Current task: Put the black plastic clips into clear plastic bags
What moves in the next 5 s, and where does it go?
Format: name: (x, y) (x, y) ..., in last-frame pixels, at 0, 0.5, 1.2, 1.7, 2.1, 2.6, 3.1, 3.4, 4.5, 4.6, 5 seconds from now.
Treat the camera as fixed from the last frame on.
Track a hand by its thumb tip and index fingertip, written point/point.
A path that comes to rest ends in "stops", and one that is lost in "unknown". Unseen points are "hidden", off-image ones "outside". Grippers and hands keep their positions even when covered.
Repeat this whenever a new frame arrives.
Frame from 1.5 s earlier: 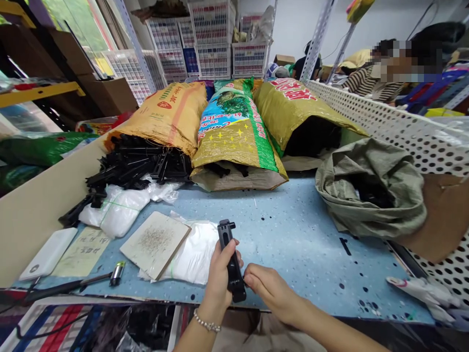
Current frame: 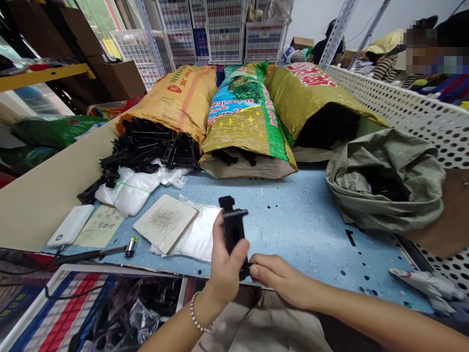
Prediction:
black plastic clip: (234, 235) (264, 243) (299, 244) stops
black plastic clip: hidden hidden (229, 185) (237, 200) (247, 226) (275, 233) stops
black plastic clip: hidden hidden hidden hidden hidden (214, 162) (249, 194) (244, 196) (254, 228) stops
black plastic clip: hidden hidden hidden hidden hidden hidden hidden hidden hidden (236, 158) (234, 225)
left hand: (242, 233)/(234, 224) (261, 232)/(260, 222) (236, 193)/(236, 195) (244, 205)/(245, 205) (246, 225)/(241, 216) (215, 199)/(224, 193) (248, 213)/(243, 208) (234, 203)/(237, 206) unknown
right hand: (250, 268)/(255, 284) (253, 182)/(251, 184) (251, 209)/(248, 204) (250, 225)/(251, 232) (231, 178)/(231, 181) (238, 201)/(228, 217) (254, 208)/(254, 214) (249, 254)/(249, 248) (235, 158)/(237, 156) (236, 167)/(237, 168) (249, 222)/(251, 223)

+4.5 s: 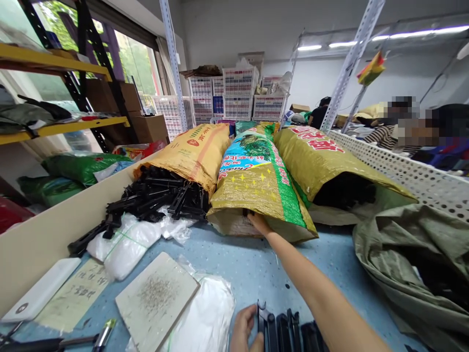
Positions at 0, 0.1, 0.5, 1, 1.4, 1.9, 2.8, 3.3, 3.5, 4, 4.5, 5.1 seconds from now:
black plastic clip: hidden (248, 218) (249, 340) (247, 342) outside outside stops
black plastic clip: hidden hidden hidden hidden (250, 217) (250, 330) outside (247, 329) (273, 326) (248, 342) (221, 307) (214, 298)
clear plastic bag: hidden hidden hidden hidden hidden hidden hidden hidden hidden (207, 328) (202, 333) (199, 346)
right hand: (246, 215)/(248, 212) (247, 226)/(247, 228) (269, 332)/(270, 328) outside (258, 228)/(256, 224) (268, 313)/(265, 309) (269, 251)/(268, 257) outside outside outside (225, 334)/(216, 333) (218, 316)/(214, 322)

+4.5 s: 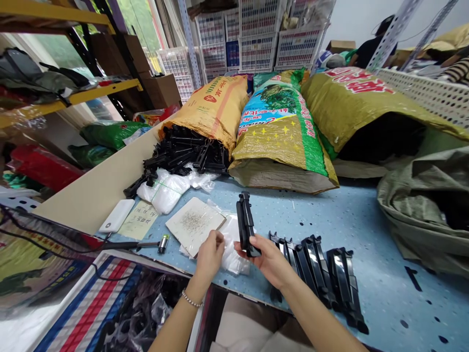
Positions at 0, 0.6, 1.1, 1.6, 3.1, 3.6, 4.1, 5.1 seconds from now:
black plastic clip: (278, 264) (278, 264) (278, 264) (278, 264) (278, 264) (271, 270) (260, 257) (253, 263)
black plastic clip: (247, 225) (240, 222) (246, 221) (239, 223) (230, 265) hidden hidden hidden
clear plastic bag: (231, 244) (231, 249) (229, 248) (231, 250) (228, 257) hidden hidden hidden
left hand: (225, 244)/(227, 241) (227, 246)/(221, 252) (219, 245)/(217, 247) (226, 247)/(218, 249) (231, 320)/(247, 293) (216, 287)/(220, 286) (228, 246)/(224, 251) (227, 270)/(238, 245)
right hand: (251, 239)/(244, 240) (244, 232)/(240, 236) (245, 233)/(241, 236) (240, 233)/(237, 238) (246, 314)/(238, 298) (282, 275)/(281, 271) (262, 262)/(253, 259) (250, 269)/(243, 278)

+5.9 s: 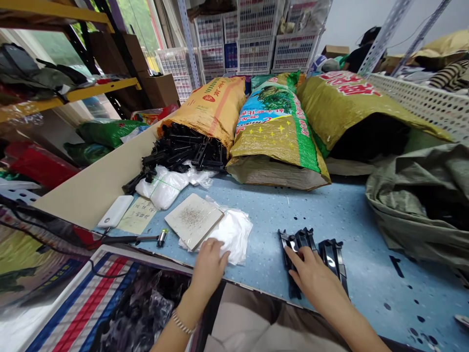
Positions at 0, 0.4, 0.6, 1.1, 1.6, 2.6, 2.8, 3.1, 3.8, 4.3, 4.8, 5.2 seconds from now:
black plastic clip: (310, 249) (310, 249) (310, 249) (310, 249) (310, 249) (310, 249) (310, 249) (310, 249) (317, 266) (287, 250) (249, 228) (247, 230)
black plastic clip: (292, 261) (288, 260) (274, 256) (257, 235) (235, 222) (262, 261) (261, 258) (257, 250) hidden hidden hidden hidden
clear plastic bag: (232, 235) (234, 235) (234, 235) (233, 235) (226, 239) (238, 233) (237, 232) (247, 244) hidden hidden hidden hidden
left hand: (222, 254)/(225, 250) (223, 236)/(225, 233) (224, 234)/(229, 231) (227, 235)/(223, 226) (219, 235)/(210, 230) (226, 245)/(234, 231) (226, 253)/(235, 229) (241, 278)/(257, 248) (203, 273)/(208, 266) (240, 236)/(239, 243) (245, 237)/(242, 237) (246, 242)/(234, 243)
right hand: (296, 269)/(289, 253) (301, 271)/(296, 260) (286, 265)/(279, 253) (259, 246)/(252, 243) (241, 232)/(241, 235) (267, 276)/(259, 278) (267, 270)/(255, 271) (257, 260)/(252, 261) (309, 248)/(292, 247) (286, 260)/(275, 255) (255, 240)/(249, 238) (254, 243)/(248, 244)

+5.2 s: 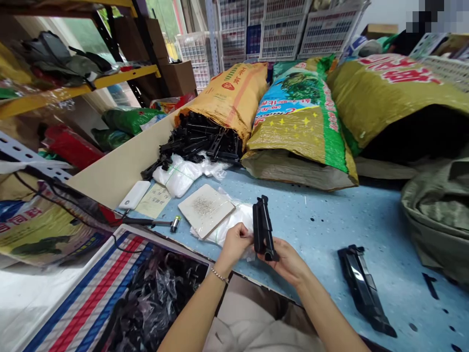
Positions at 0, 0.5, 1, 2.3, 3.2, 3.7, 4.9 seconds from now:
black plastic clip: (366, 288) (366, 288) (366, 288) (371, 292) (291, 251) (275, 242) (263, 226)
black plastic clip: (264, 229) (269, 230) (298, 250) (180, 284) hidden hidden hidden
clear plastic bag: (243, 232) (244, 233) (248, 229) (179, 288) hidden hidden hidden
left hand: (257, 239)/(245, 239) (251, 232)/(244, 238) (248, 242)/(255, 226) (172, 283)/(185, 274) (232, 235)/(237, 231) (236, 235)/(228, 239) (217, 228)/(229, 219)
right hand: (266, 241)/(260, 241) (269, 243)/(262, 244) (287, 261)/(277, 263) (356, 273)/(327, 255) (293, 260)/(284, 254) (275, 251)/(267, 251) (260, 234)/(249, 236)

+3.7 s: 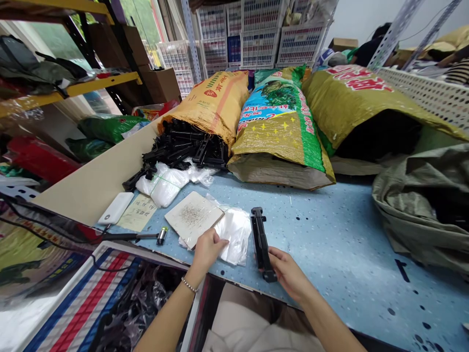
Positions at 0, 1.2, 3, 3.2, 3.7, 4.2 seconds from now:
black plastic clip: (262, 244) (250, 229) (173, 300) hidden hidden hidden
clear plastic bag: (234, 236) (225, 238) (174, 300) hidden hidden hidden
green and gold woven sack: (277, 127) (277, 127) (277, 127) (277, 127) (283, 115) (291, 122)
left hand: (226, 241)/(218, 246) (206, 236)/(218, 225) (175, 297)/(175, 299) (212, 278)/(218, 272) (242, 136)/(242, 135) (261, 138)/(263, 146)
right hand: (263, 253)/(256, 254) (248, 238)/(238, 241) (270, 264)/(264, 259) (293, 232)/(291, 222) (329, 154)/(324, 151) (321, 165)/(324, 163)

